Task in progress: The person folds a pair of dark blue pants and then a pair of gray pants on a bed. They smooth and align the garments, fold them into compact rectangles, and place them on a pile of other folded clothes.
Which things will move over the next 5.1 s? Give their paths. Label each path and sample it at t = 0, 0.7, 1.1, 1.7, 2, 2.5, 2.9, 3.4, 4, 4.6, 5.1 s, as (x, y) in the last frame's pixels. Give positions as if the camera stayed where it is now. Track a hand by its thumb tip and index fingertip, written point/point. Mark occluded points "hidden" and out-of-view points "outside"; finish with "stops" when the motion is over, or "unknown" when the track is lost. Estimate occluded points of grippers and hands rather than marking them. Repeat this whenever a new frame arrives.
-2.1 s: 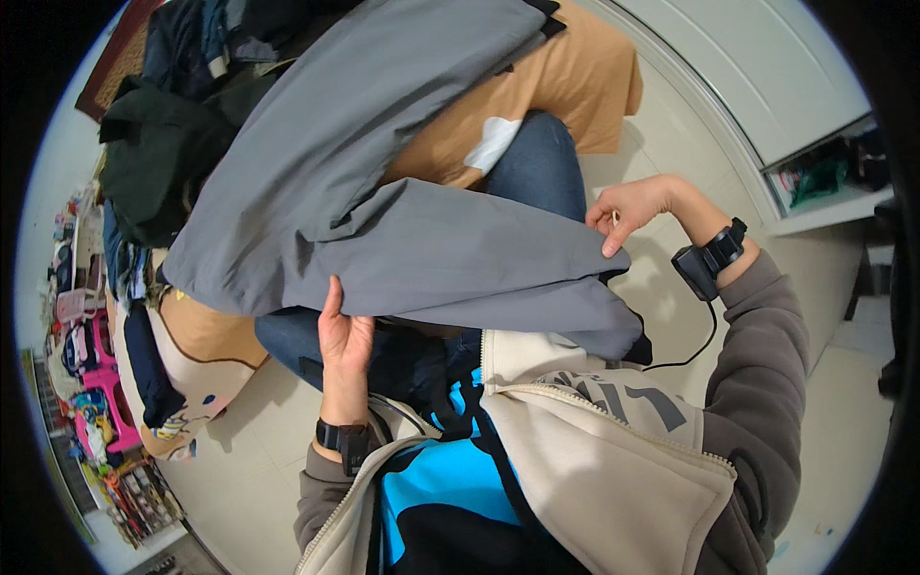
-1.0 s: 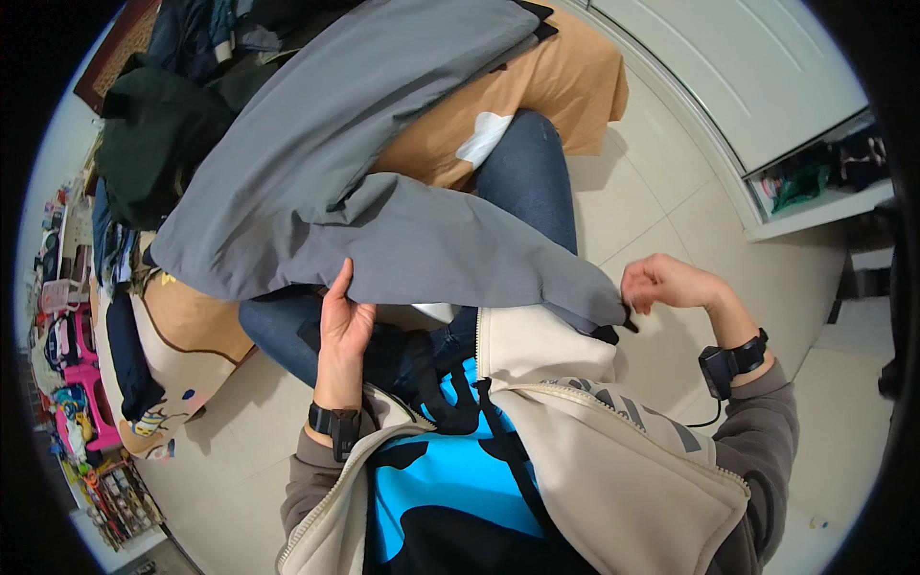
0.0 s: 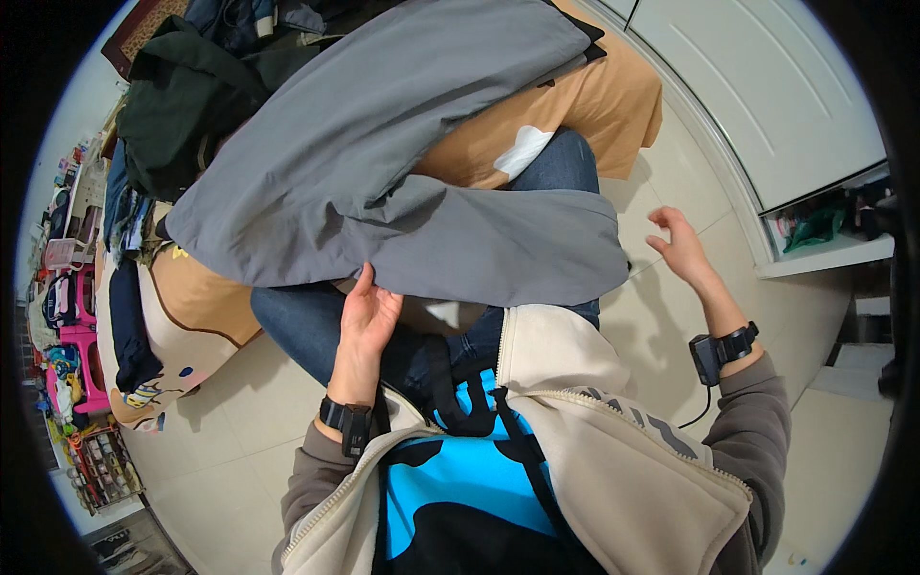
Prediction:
gray garment with black cuffs: (388, 172) (396, 172) (394, 166) (389, 173) (363, 176) (277, 162) (346, 131) (355, 131) (352, 124) (354, 127) (342, 109)
left hand: (362, 263)/(383, 250) (360, 266)/(377, 256) (357, 268)/(373, 257) (360, 262)/(375, 254) (341, 272)/(342, 273) (261, 304)/(294, 239) (299, 231)/(295, 231) (328, 206)/(310, 198) (286, 195)/(288, 211) (303, 216)/(291, 224) (238, 157)/(243, 178)
right hand: (646, 232)/(649, 214) (585, 202)/(594, 195) (486, 186)/(499, 181) (592, 256)/(595, 210) (620, 274)/(617, 268) outside (451, 40)/(443, 49) (438, 44)/(429, 19) outside/(450, 4) (426, 216)/(447, 197) (413, 149)/(419, 153)

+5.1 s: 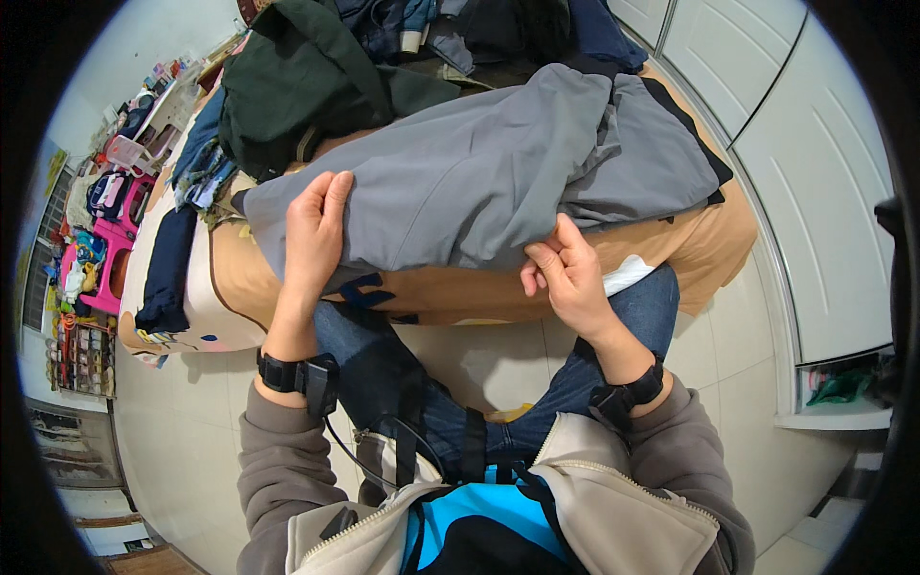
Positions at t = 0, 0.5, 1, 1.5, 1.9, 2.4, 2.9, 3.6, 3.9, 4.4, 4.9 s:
gray garment with black cuffs: (474, 175) (476, 172) (470, 170) (477, 184) (477, 183) (469, 190) (470, 189) (468, 191) (470, 190) (453, 201) (467, 200)
left hand: (350, 177)/(347, 200) (340, 181)/(347, 184) (333, 197)/(309, 201) (400, 200)/(392, 189) (415, 193)/(403, 201) (417, 214)/(409, 219) (404, 185)/(400, 195) (370, 260)/(375, 256) (386, 247)/(379, 239) (402, 335)/(396, 315) (425, 362)/(424, 256)
right hand: (530, 246)/(535, 251) (472, 238)/(487, 211) (479, 227)/(499, 200) (602, 139)/(603, 129) (605, 135)/(601, 107) (577, 86)/(577, 99) (586, 102)/(588, 103) (600, 97)/(597, 103) (586, 86)/(599, 92) (765, 191)/(768, 187) (681, 77)/(670, 69)

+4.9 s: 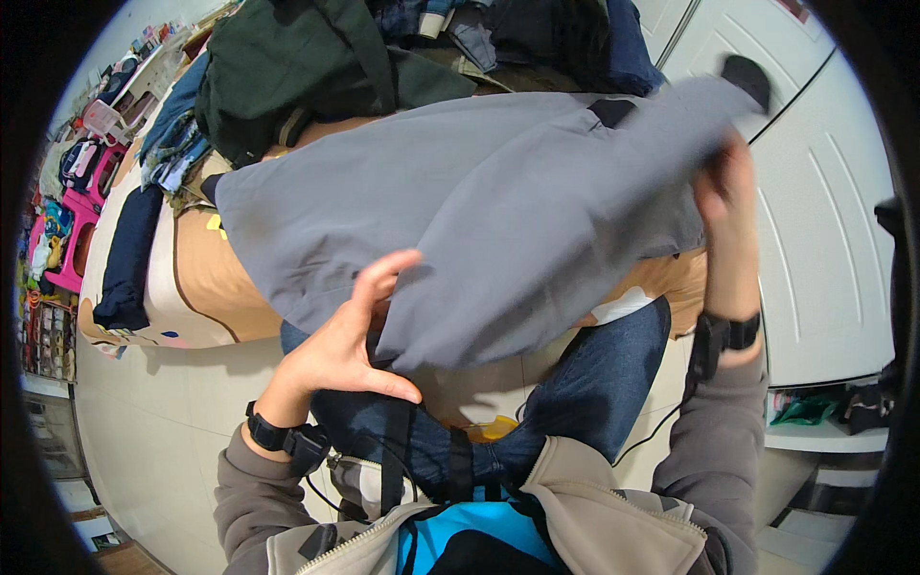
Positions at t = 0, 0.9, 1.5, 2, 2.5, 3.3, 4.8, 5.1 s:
gray garment with black cuffs: (482, 216) (452, 213) (455, 212) (461, 215) (460, 212) (450, 213) stops
left hand: (424, 396)/(429, 276) (420, 303)/(406, 259) (227, 222)/(206, 215) (391, 215)/(388, 189) (389, 180)/(360, 148) (252, 199)/(240, 198) outside outside
right hand: (712, 116)/(700, 105) (620, 128)/(621, 131) (622, 142)/(622, 137) stops

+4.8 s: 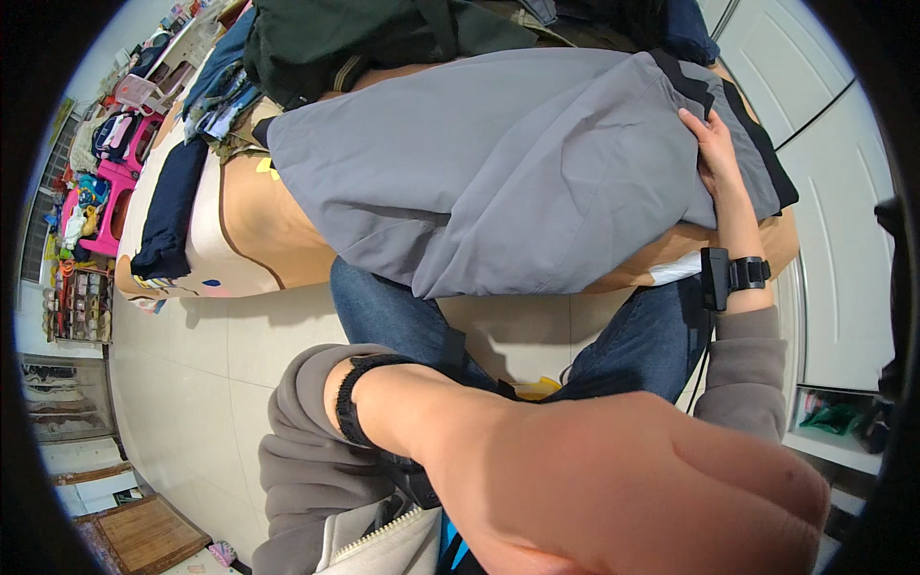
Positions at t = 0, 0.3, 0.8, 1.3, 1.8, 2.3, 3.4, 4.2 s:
gray garment with black cuffs: (510, 170) (509, 171) (513, 171) (528, 166) (536, 153) (540, 156) (534, 140) (561, 135)
left hand: outside outside/(682, 570) (503, 506)/(515, 462) (463, 279)/(449, 248) (457, 236)/(440, 215) (458, 257)/(456, 254) (445, 123)/(422, 140) (581, 266)/(603, 254)
right hand: (680, 109)/(679, 102) (679, 111)/(680, 103) (679, 110)/(680, 103) (574, 141)/(543, 121) (534, 117)/(532, 98) (656, 87)/(669, 86) (691, 73)/(691, 84) (769, 182)/(774, 183)

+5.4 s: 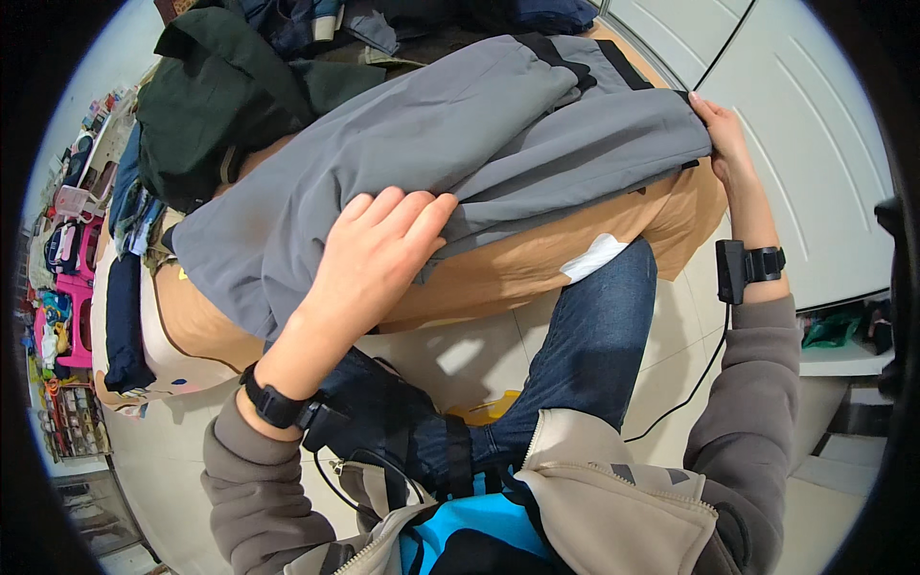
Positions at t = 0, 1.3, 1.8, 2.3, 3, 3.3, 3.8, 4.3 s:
gray garment with black cuffs: (431, 165) (416, 170) (408, 169) (393, 191) (377, 215) (379, 228) (353, 239) (372, 221)
left hand: (426, 248)/(427, 232) (440, 254)/(456, 235) (438, 256)/(442, 236) (342, 187)/(325, 173) (311, 414)/(303, 376) (347, 462)/(356, 443) (383, 488)/(404, 472) (349, 500)/(370, 483)
right hand: (690, 90)/(680, 102) (511, 68)/(494, 49) (479, 61)/(474, 49) (449, 133)/(445, 126) (403, 375)/(349, 362) (401, 135)/(395, 120) (386, 110)/(381, 101) (450, 254)/(410, 199)

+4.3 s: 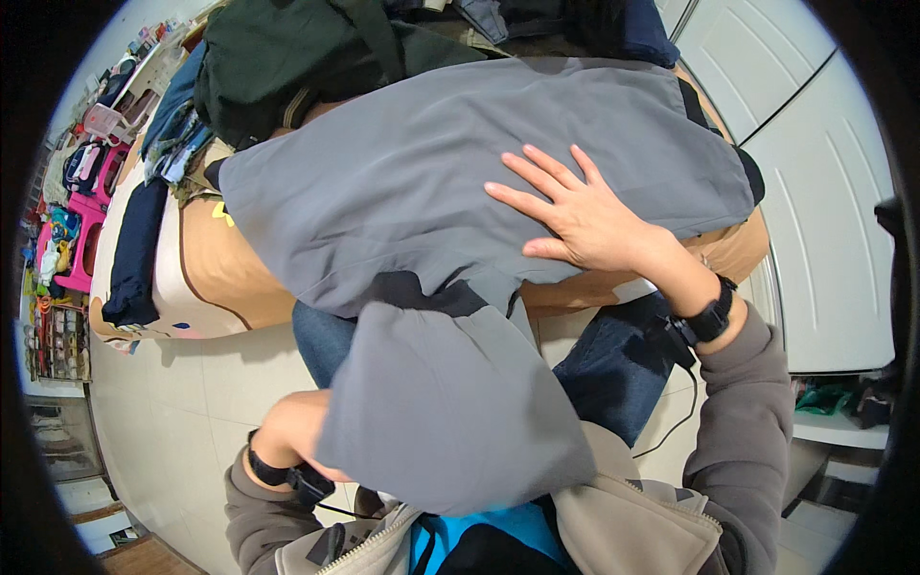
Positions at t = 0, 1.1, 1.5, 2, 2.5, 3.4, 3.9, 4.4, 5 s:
gray garment with black cuffs: (460, 201) (473, 169) (485, 184) (490, 172) (485, 176) (490, 182) (501, 176) (487, 180) (483, 177)
left hand: (370, 486)/(398, 471) (396, 237)/(389, 205) (395, 247)/(394, 223) (369, 203)/(361, 212) (352, 287)/(342, 289) (332, 270)/(316, 282) (416, 203)/(402, 195) (402, 187)/(392, 190) (400, 169)/(389, 174)
right hand: (521, 253)/(493, 189) (686, 62)/(666, 43) (636, 119)/(624, 120) (632, 101)/(623, 108) (519, 312)/(528, 290) (541, 304)/(537, 308) (627, 99)/(647, 78) (652, 67)/(658, 52) (631, 96)/(666, 101)

